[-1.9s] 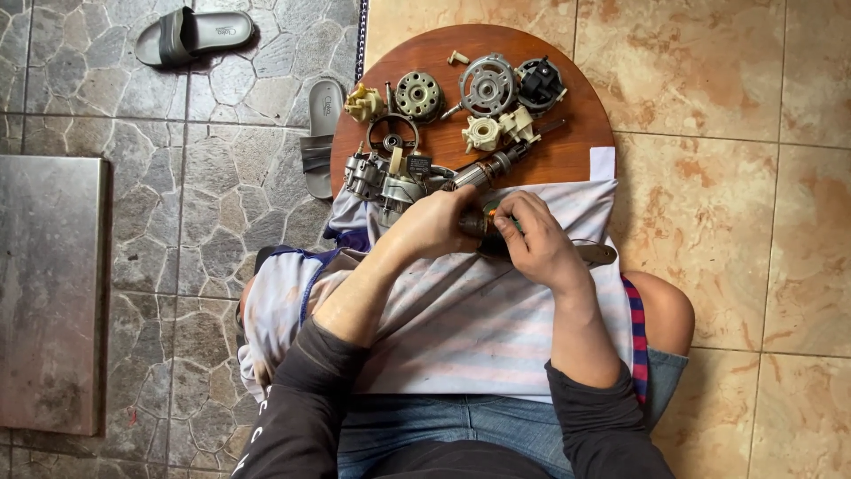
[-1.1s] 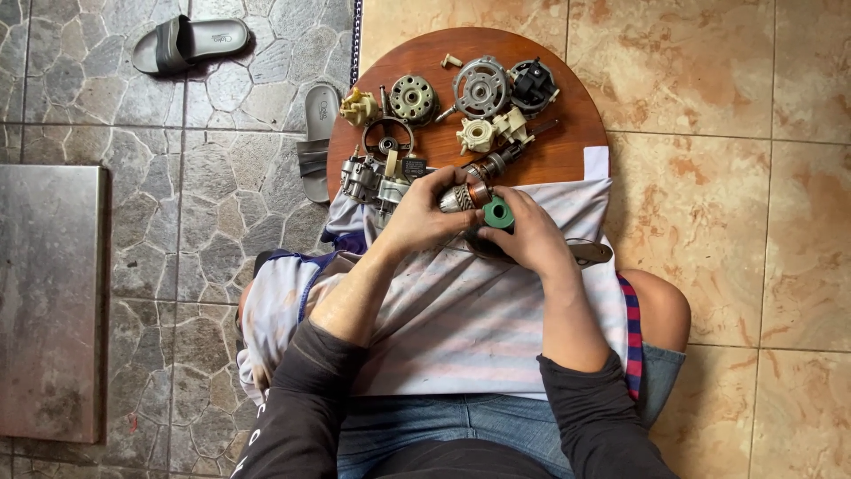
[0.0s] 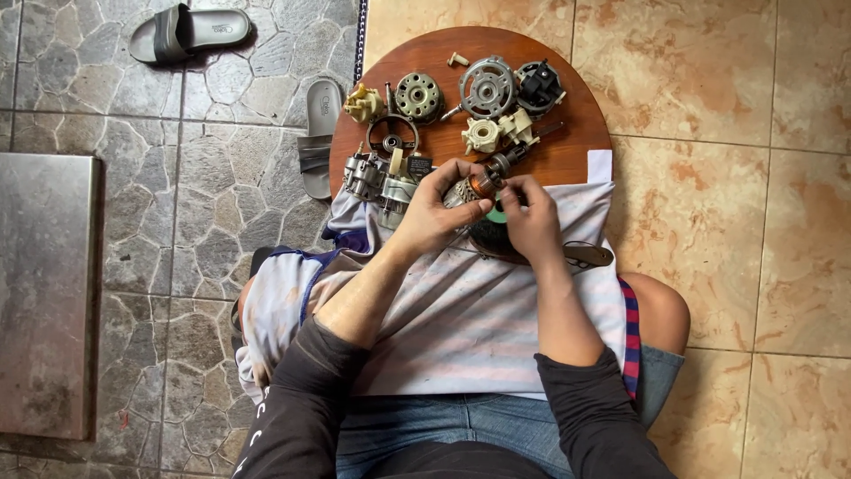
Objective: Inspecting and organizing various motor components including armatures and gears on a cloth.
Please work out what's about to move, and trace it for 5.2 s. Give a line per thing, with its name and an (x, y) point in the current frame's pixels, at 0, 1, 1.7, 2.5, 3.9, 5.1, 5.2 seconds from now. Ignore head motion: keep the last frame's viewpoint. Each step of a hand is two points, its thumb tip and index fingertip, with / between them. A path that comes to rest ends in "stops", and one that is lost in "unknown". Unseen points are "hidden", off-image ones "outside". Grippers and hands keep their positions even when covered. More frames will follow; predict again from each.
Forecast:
motor armature with copper commutator: (467, 192) (429, 167) (425, 160) (379, 136) (410, 157) stops
small green spool: (499, 212) (508, 197) stops
left hand: (491, 205)/(485, 175) (458, 174)/(441, 143) (454, 174)/(432, 145) (400, 134)/(382, 116) (439, 155)/(418, 130) (432, 153)/(411, 130) (433, 151)/(410, 128)
right hand: (508, 190)/(505, 185) (524, 178)/(523, 170) (547, 170)/(542, 163) (524, 202)/(522, 201) (501, 211)/(540, 153) (584, 192)/(576, 193) (566, 206)/(554, 205)

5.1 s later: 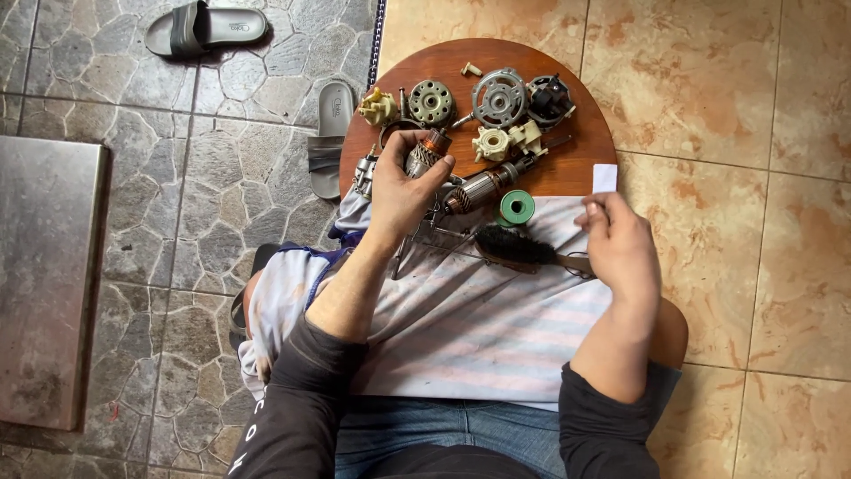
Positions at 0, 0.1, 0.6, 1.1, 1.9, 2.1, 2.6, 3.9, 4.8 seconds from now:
motor armature with copper commutator: (424, 157) (423, 157) (435, 164) (438, 166) (441, 165) (437, 163) (440, 165) (477, 207) (476, 203)
left hand: (451, 158)/(430, 135) (451, 156)/(429, 133) (462, 167)/(443, 141) (464, 169)/(447, 145) (467, 171)/(448, 145) (462, 168)/(443, 143) (467, 175)/(449, 149) (502, 223)/(498, 186) (491, 198)/(489, 189)
right hand: (594, 206)/(585, 205) (575, 217)/(563, 216) (530, 197)/(526, 191) (505, 217)/(524, 175) (546, 194)/(542, 189) (545, 228)/(540, 223) (573, 180)/(567, 179) (511, 208)/(506, 219) (515, 223)/(520, 260)

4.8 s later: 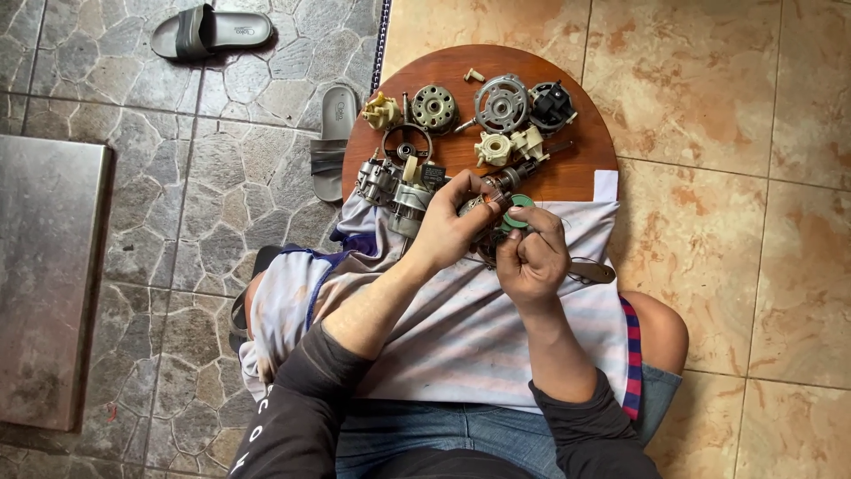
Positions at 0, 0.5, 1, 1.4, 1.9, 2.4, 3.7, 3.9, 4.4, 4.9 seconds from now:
motor armature with copper commutator: (479, 208) (476, 205) (481, 210) (482, 213) (484, 220) (486, 229) (501, 245) (503, 215) (489, 215) (488, 235)
left hand: (493, 202)/(492, 194) (491, 199)/(489, 191) (503, 226)/(491, 195) (505, 229)/(489, 200) (507, 237)/(491, 203) (502, 254)/(503, 214) (495, 273)/(507, 219) (504, 240)/(507, 192) (493, 235)/(494, 200) (488, 248)/(496, 229)
right hand: (517, 227)/(523, 264) (509, 224)/(522, 264) (530, 247)/(559, 284) (535, 248)/(573, 282) (514, 235)/(530, 213) (506, 241)/(500, 239) (519, 221)/(517, 226) (520, 218)/(520, 226) (513, 228)/(507, 228) (511, 230)/(508, 235)

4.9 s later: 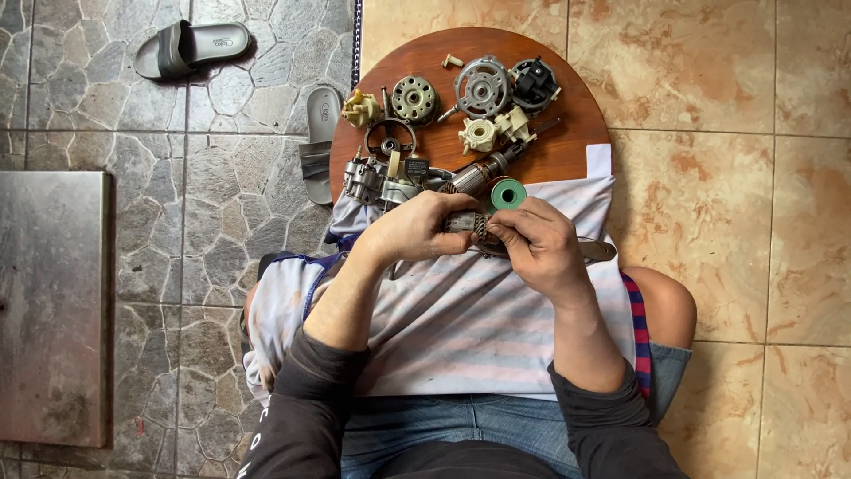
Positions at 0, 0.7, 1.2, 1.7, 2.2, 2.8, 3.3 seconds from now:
motor armature with copper commutator: (471, 226) (469, 231) (480, 197) (479, 206) (477, 229) (476, 203) (469, 214)
left hand: (472, 239)/(480, 219) (479, 256)/(484, 222) (496, 219)/(481, 179) (487, 239)/(478, 189) (484, 256)/(486, 214) (486, 232)/(480, 187) (472, 238)/(476, 200)
right hand: (492, 219)/(489, 225) (494, 211)/(496, 215) (503, 201)/(502, 214) (498, 219)/(494, 218) (499, 213)/(495, 215) (494, 207)/(491, 215) (494, 223)/(494, 225)

